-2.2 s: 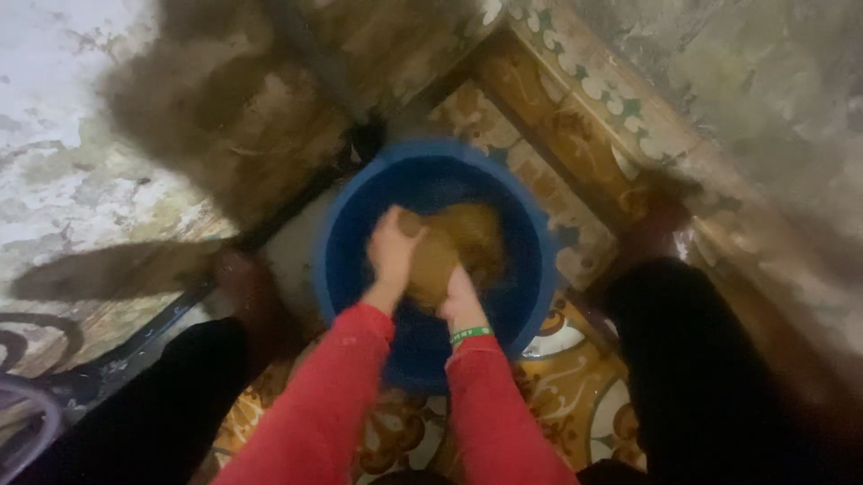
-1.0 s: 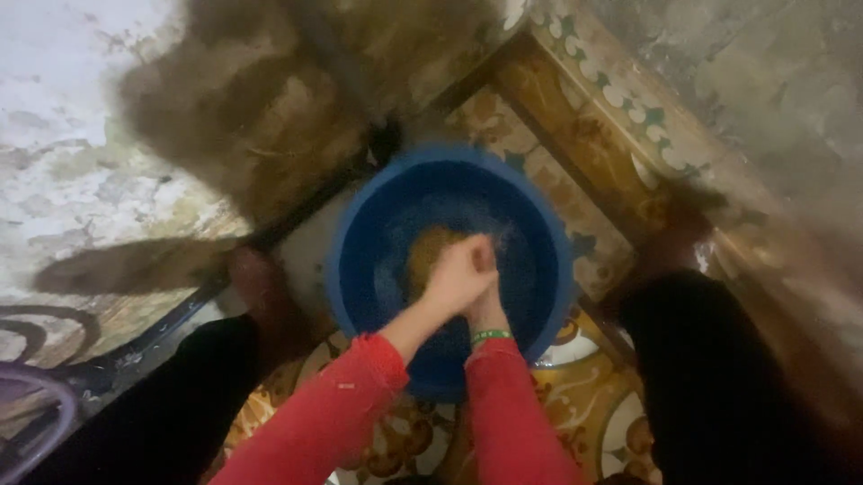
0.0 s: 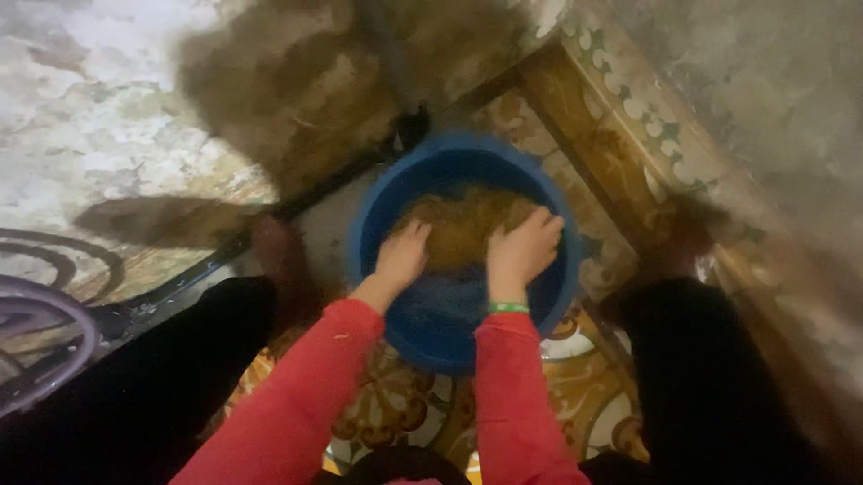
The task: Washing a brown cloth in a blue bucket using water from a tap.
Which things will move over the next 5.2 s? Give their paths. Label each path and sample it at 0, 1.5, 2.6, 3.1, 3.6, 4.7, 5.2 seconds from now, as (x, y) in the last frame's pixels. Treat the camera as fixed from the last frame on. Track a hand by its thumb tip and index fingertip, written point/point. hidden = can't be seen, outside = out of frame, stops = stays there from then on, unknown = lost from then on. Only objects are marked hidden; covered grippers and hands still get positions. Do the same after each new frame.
brown cloth: (465, 226) (480, 219) (492, 247) (502, 259) (510, 272) (497, 278) (518, 267)
left hand: (421, 250)/(428, 227) (430, 157)/(374, 159) (480, 273)/(479, 276) (475, 235)/(469, 214) (485, 244)/(496, 264) (479, 227)/(459, 215) (478, 286)/(492, 272)
right hand: (503, 229)/(540, 213) (747, 114)/(732, 113) (472, 303)/(466, 292) (528, 253)/(508, 240) (506, 260)/(502, 255) (517, 256)/(506, 252) (514, 284)/(523, 280)

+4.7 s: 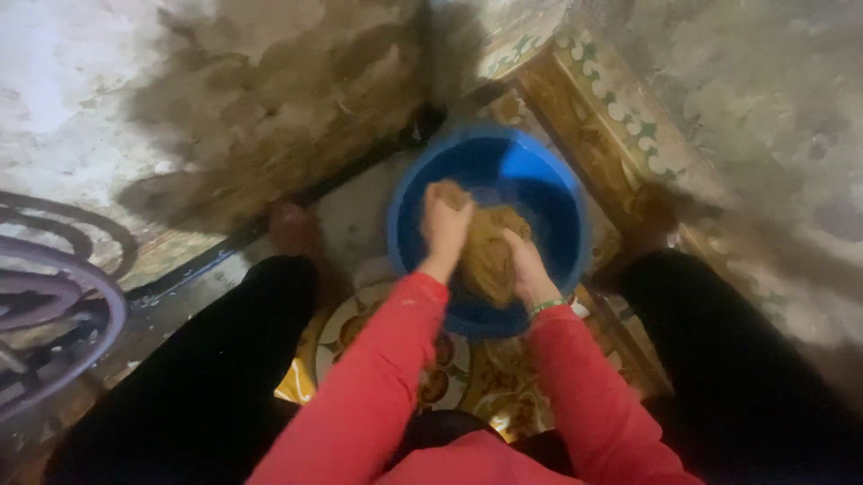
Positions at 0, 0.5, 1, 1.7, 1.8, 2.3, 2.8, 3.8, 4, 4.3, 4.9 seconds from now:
brown cloth: (487, 245) (493, 244) (517, 235) (515, 255) (495, 243) (506, 256) (491, 254) (516, 240) (513, 219) (509, 229) (499, 249)
left hand: (472, 198)/(452, 188) (458, 263)/(469, 250) (526, 255)/(508, 231) (510, 237)/(501, 240) (465, 211)/(467, 220) (521, 197)/(508, 190) (455, 197)/(440, 172) (536, 251)/(521, 234) (530, 223)/(507, 201) (511, 248)/(505, 211) (483, 200)/(504, 223)
right hand: (504, 225)/(491, 224) (490, 259)/(496, 257) (513, 230)/(478, 238) (491, 252)/(475, 248) (506, 230)/(494, 230) (526, 235)/(513, 224) (500, 239)/(497, 228) (531, 224)/(501, 225) (519, 223)/(503, 213) (532, 207)/(499, 208) (493, 255)/(490, 229)

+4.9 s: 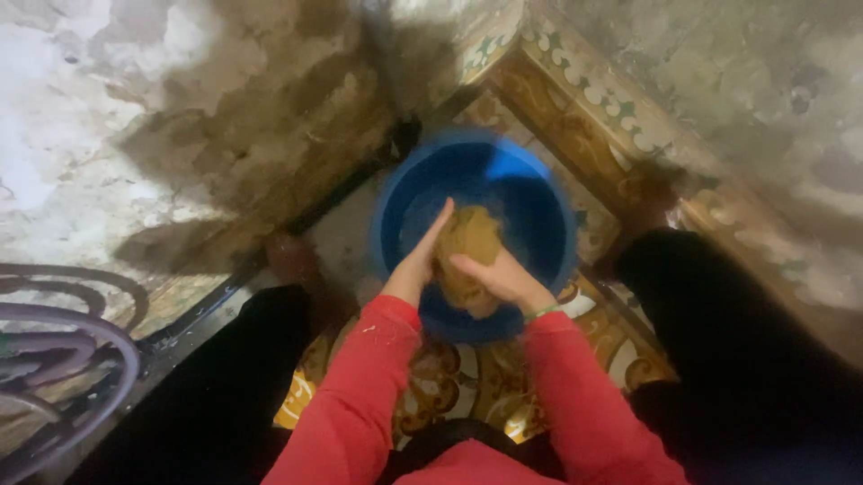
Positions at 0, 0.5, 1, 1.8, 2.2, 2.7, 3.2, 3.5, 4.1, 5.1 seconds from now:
brown cloth: (469, 252) (488, 229) (481, 237) (472, 237) (480, 223) (472, 239) (458, 235) (473, 238) (468, 222) (489, 251)
left hand: (450, 204)/(478, 224) (512, 235)/(487, 206) (499, 241)/(477, 214) (423, 199)/(442, 210) (416, 188)/(439, 187) (453, 299)/(456, 287) (449, 289)/(446, 273) (475, 244)/(469, 248) (491, 266)/(486, 253) (472, 248)/(483, 229)
right hand: (457, 260)/(455, 233) (534, 204)/(496, 200) (497, 212)/(476, 217) (509, 213)/(501, 213) (554, 198)/(547, 186) (488, 296)/(481, 286) (460, 279)/(461, 291) (489, 248)/(454, 275) (485, 236)/(469, 236) (502, 221)/(467, 214)

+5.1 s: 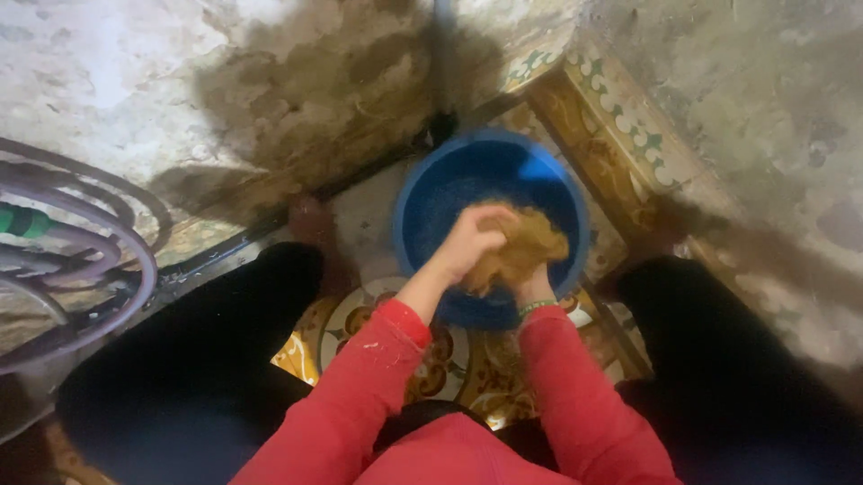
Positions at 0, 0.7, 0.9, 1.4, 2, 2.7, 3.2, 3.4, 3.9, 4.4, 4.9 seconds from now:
brown cloth: (516, 248) (495, 250) (478, 254) (505, 228) (472, 246) (458, 261) (488, 200) (499, 228) (497, 222) (506, 243) (473, 232)
left hand: (502, 241)/(515, 224) (482, 213)/(483, 215) (459, 193)/(495, 213) (526, 237)/(522, 227) (435, 224)/(414, 194) (454, 223)/(432, 216) (493, 146)/(475, 127) (514, 228)/(511, 193) (508, 218)/(506, 201) (490, 227)/(488, 221) (448, 198)/(459, 196)
right hand: (532, 221)/(498, 210) (511, 219)/(505, 215) (487, 226)/(485, 214) (531, 207)/(508, 202) (534, 222)/(534, 212) (508, 231)/(511, 233) (506, 205)/(469, 211) (499, 206)/(468, 190) (498, 202)/(480, 192) (485, 208)/(463, 199) (450, 215)/(421, 212)

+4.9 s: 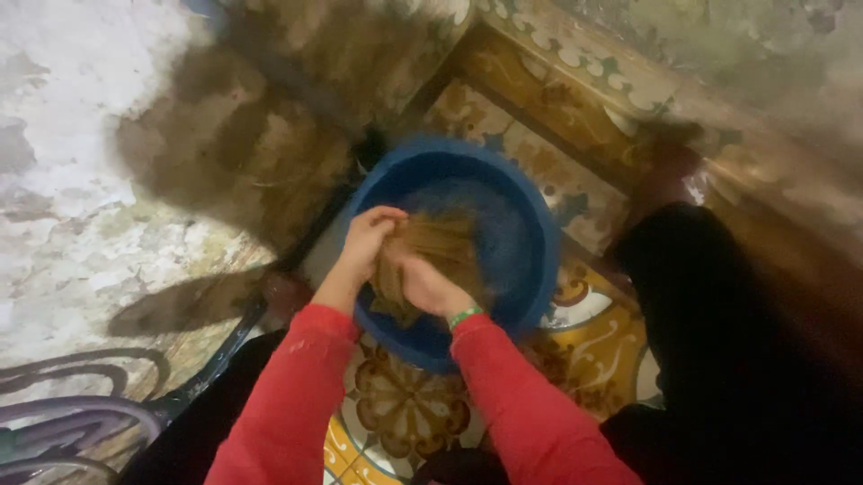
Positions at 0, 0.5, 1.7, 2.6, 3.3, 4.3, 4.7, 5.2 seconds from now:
brown cloth: (431, 253) (393, 242) (415, 270) (448, 306) (460, 250) (462, 275) (418, 239) (469, 229)
left hand: (395, 228)/(406, 221) (346, 221)/(352, 214) (456, 293)/(442, 268) (434, 240)/(438, 246) (447, 299)/(450, 275) (470, 275)/(468, 243) (351, 222)/(337, 217) (453, 255)/(447, 248)
right hand: (390, 254)/(370, 256) (397, 235)/(379, 231) (466, 225)/(435, 232) (463, 235)/(446, 233) (478, 291)/(484, 259) (419, 251)/(429, 252) (501, 164)/(516, 188) (504, 234)/(504, 222)

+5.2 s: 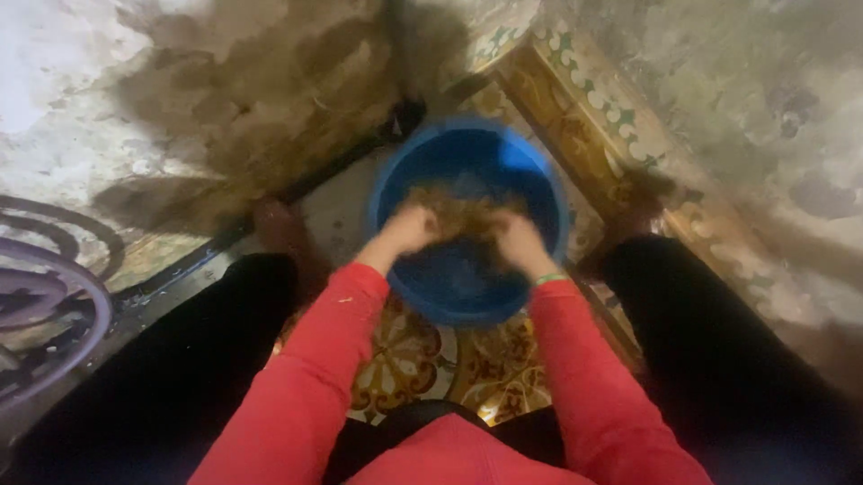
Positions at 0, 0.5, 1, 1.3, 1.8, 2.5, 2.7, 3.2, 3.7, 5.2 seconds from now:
brown cloth: (462, 218) (457, 223) (490, 188) (453, 184) (484, 193) (478, 248) (483, 238) (488, 253) (485, 247) (492, 255)
left hand: (441, 235)/(435, 230) (455, 240)/(460, 241) (469, 164)/(482, 146) (380, 155)/(397, 130) (508, 240)/(477, 166) (482, 225)/(507, 230) (503, 238)/(518, 230) (509, 243)/(505, 233) (497, 223)/(470, 191) (489, 234)/(483, 229)
right hand: (493, 230)/(492, 222) (455, 256)/(445, 250) (452, 241)/(489, 184) (490, 192)/(484, 179) (501, 168)/(486, 154) (512, 179)/(455, 148) (458, 207)/(447, 176) (460, 230)/(465, 206) (442, 186)/(454, 160) (457, 217)/(463, 195)

